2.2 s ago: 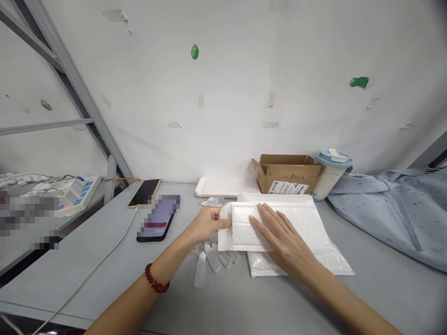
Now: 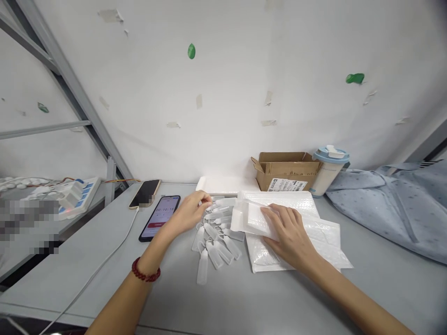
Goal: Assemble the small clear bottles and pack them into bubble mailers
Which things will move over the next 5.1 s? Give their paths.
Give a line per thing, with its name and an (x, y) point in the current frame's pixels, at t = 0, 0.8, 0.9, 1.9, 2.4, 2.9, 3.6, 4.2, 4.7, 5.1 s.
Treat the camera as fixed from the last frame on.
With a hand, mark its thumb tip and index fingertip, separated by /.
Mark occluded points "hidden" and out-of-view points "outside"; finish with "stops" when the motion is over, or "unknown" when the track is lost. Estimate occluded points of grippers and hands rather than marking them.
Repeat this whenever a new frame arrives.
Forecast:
white bubble mailer: (286, 228) (288, 232) (288, 231) (293, 228) (288, 234) (286, 235) (289, 234) (291, 232) (288, 235) (289, 238)
small clear bottle: (215, 202) (241, 220) hidden hidden hidden hidden hidden hidden hidden hidden
small clear bottle: hidden hidden hidden (222, 198) (240, 219) hidden hidden hidden hidden hidden
small clear bottle: hidden hidden hidden hidden (216, 200) (216, 200) (216, 200) (228, 205) (246, 222) hidden
left hand: (209, 201)/(211, 205) (235, 221)/(240, 226) (240, 223)/(246, 227) (210, 196)/(211, 197) (235, 217)/(238, 217) (239, 222)/(244, 225) (206, 202)/(209, 201) (217, 202)/(218, 206) (245, 225)/(250, 224) (241, 238)/(250, 254)
right hand: (270, 229)/(262, 211) (267, 231)/(259, 214) (266, 232)/(259, 214) (272, 228)/(265, 210) (268, 232)/(260, 214) (266, 235)/(258, 217) (270, 231)/(262, 214) (273, 230)/(264, 210) (267, 233)/(258, 216) (264, 237)/(255, 221)

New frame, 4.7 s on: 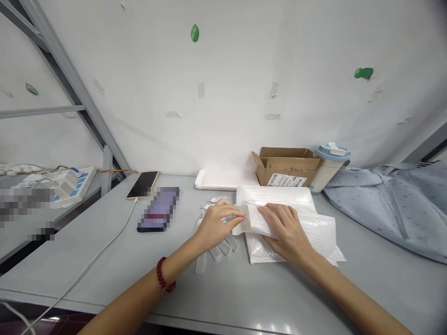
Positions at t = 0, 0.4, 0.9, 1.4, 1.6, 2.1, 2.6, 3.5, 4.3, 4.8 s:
white bubble mailer: (286, 229) (287, 232) (284, 227) (277, 222) (279, 221) (282, 220) (296, 226) (300, 233) stops
left hand: (245, 218)/(249, 218) (240, 231)/(249, 246) (238, 211)/(233, 221) (238, 206)/(228, 222) (236, 200)/(233, 219) (238, 220)/(251, 214) (258, 223)/(251, 233) (206, 190)/(210, 189) stops
right hand: (266, 227)/(258, 210) (263, 231)/(255, 214) (271, 224)/(260, 210) (279, 225)/(257, 210) (277, 225)/(254, 213) (273, 225)/(259, 222) (263, 225)/(259, 215) (257, 230)/(253, 223) stops

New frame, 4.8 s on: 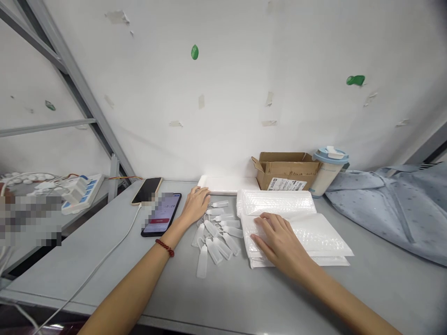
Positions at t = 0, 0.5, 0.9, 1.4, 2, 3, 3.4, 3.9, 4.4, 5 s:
white bubble mailer: (228, 183) (228, 183) (226, 179) (253, 194) (280, 208) (284, 229) (287, 222) (287, 226) stops
small clear bottle: (203, 262) (203, 262) (203, 262) (203, 262) (203, 262) (203, 262) (203, 262) (201, 265) (224, 221) (240, 218)
left hand: (208, 196)/(211, 193) (207, 197)/(209, 190) (196, 187)/(200, 179) (206, 194)/(215, 194) (231, 214)/(236, 208) (228, 220)/(229, 224) (197, 267)/(203, 269) (202, 276)/(217, 266) (228, 230)/(223, 232) (235, 217)/(238, 213)
right hand: (256, 234)/(254, 225) (256, 234)/(255, 225) (256, 234)/(255, 224) (263, 227)/(258, 213) (285, 218)/(263, 205) (263, 236)/(259, 206) (268, 223)/(265, 202) (264, 228)/(262, 206) (266, 230)/(261, 209) (265, 231)/(260, 210)

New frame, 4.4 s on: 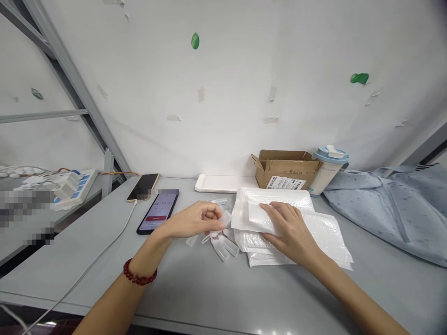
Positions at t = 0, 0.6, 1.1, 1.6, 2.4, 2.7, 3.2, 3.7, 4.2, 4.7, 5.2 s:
white bubble mailer: (288, 226) (287, 227) (289, 224) (289, 225) (288, 228) (289, 231) (286, 227) (288, 224) (285, 227) (288, 235) (286, 236)
small clear bottle: (223, 220) (239, 216) hidden hidden hidden hidden hidden hidden hidden hidden hidden
small clear bottle: (221, 249) (221, 249) (216, 255) (222, 211) (236, 212) hidden hidden hidden hidden hidden hidden
small clear bottle: (230, 247) (230, 247) (230, 247) (230, 247) (230, 247) (230, 247) (230, 247) (232, 256) (237, 217) hidden hidden
left hand: (227, 229)/(223, 230) (234, 215)/(237, 211) (213, 261)/(222, 253) (225, 219)/(226, 215) (231, 212)/(230, 208) (242, 220)/(242, 219) (232, 219)/(235, 218) (225, 262)/(227, 257) (231, 220)/(237, 218) (238, 226)/(245, 231) (239, 223)/(244, 222)
right hand: (265, 228)/(260, 207) (264, 229)/(260, 208) (264, 225)/(265, 203) (264, 225)/(263, 204) (264, 228)/(260, 207) (263, 231)/(258, 210) (263, 228)/(259, 208) (265, 224)/(264, 204) (263, 229)/(260, 208) (260, 237)/(253, 217) (259, 238)/(251, 218)

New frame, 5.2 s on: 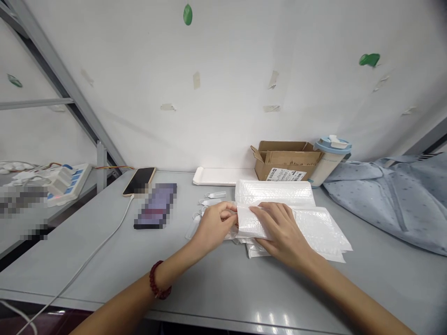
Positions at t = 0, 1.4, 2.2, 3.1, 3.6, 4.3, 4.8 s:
white bubble mailer: (286, 228) (282, 221) (277, 224) (272, 221) (288, 216) (292, 229) (292, 229)
left hand: (238, 216)/(244, 215) (235, 205)/(230, 210) (247, 235)/(249, 223) (252, 230)/(253, 227) (244, 224)/(257, 216) (237, 184)/(237, 176) (221, 180)/(221, 182)
right hand: (258, 230)/(251, 211) (262, 223)/(258, 201) (263, 230)/(252, 215) (267, 224)/(250, 215) (269, 224)/(256, 223) (269, 208)/(267, 194) (268, 210)/(264, 196)

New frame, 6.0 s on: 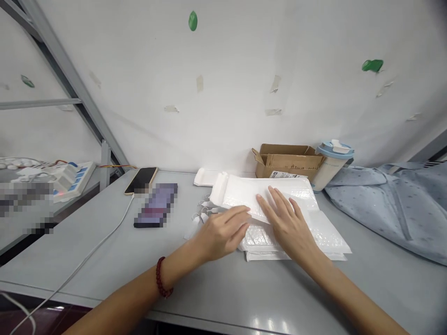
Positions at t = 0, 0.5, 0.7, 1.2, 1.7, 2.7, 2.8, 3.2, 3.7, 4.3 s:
white bubble mailer: (264, 197) (269, 212) (286, 224) (287, 222) (289, 222) (288, 228) (287, 228) (288, 229) (290, 230) (292, 231)
small clear bottle: (193, 229) (193, 229) (193, 229) (193, 229) (204, 197) (239, 218) hidden hidden hidden hidden
small clear bottle: (208, 223) (208, 223) (208, 223) (208, 223) (208, 223) (208, 223) (208, 223) (211, 223) (230, 206) (243, 224)
left hand: (241, 223)/(251, 216) (233, 209)/(236, 207) (247, 226)/(244, 230) (209, 217)/(202, 217) (209, 196)/(209, 186) (229, 211)/(233, 215) (215, 219)/(220, 218) (209, 228)/(218, 216) (228, 208)/(226, 201) (243, 226)/(245, 221)
right hand: (281, 215)/(259, 194) (271, 224)/(256, 198) (260, 236)/(252, 202) (260, 229)/(259, 199) (257, 233)/(253, 201) (255, 231)/(251, 204) (253, 232)/(252, 205) (252, 232)/(252, 205) (253, 235)/(251, 204) (253, 235)/(251, 208)

